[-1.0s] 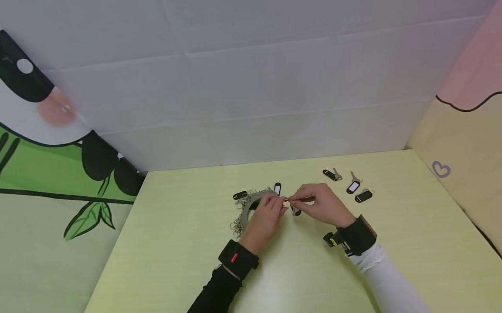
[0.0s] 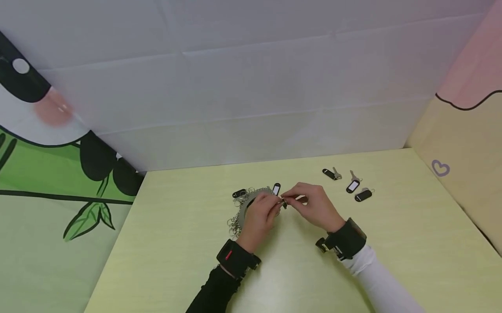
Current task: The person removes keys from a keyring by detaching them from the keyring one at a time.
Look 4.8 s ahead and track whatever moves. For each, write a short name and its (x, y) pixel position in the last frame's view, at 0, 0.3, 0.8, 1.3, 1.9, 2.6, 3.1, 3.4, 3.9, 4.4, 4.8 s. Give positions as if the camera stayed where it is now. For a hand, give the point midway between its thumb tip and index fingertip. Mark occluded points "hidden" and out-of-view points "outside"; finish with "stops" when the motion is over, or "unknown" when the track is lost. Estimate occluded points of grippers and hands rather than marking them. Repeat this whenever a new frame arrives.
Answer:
key with black tag: (292, 203) (290, 204) (287, 206) (290, 207) (288, 206) (290, 209) (286, 208) (287, 210) stops

